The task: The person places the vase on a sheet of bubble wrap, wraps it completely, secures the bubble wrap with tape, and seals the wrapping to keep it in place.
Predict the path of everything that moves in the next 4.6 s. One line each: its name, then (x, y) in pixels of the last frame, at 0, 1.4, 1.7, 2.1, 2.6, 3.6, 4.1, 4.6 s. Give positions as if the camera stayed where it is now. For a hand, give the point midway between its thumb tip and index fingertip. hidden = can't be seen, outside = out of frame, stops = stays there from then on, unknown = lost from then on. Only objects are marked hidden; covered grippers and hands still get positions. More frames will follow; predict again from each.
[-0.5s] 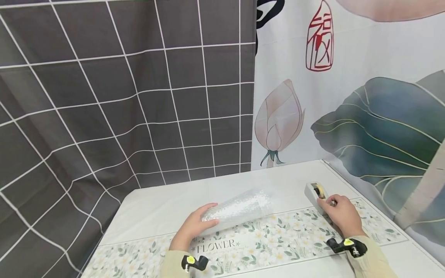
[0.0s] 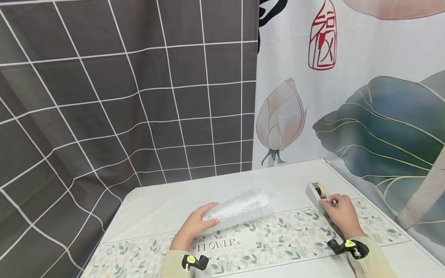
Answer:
strip of clear tape: hidden (330, 200) (329, 201) (330, 204) (328, 212) (227, 221) stops
right hand: (330, 205) (341, 210) (341, 211) (340, 213) (336, 218) (228, 227) stops

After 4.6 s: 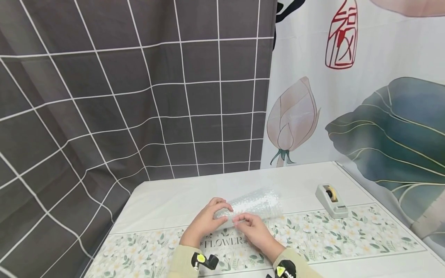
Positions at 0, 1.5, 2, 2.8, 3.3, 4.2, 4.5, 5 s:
bubble-wrapped vase: (246, 207) (246, 207) (246, 207) (242, 205) (242, 205) (238, 197) stops
left hand: (233, 215) (233, 212) (233, 212) (225, 204) (237, 203) (234, 193) stops
right hand: (236, 224) (239, 229) (238, 229) (251, 206) (252, 196) (246, 188) stops

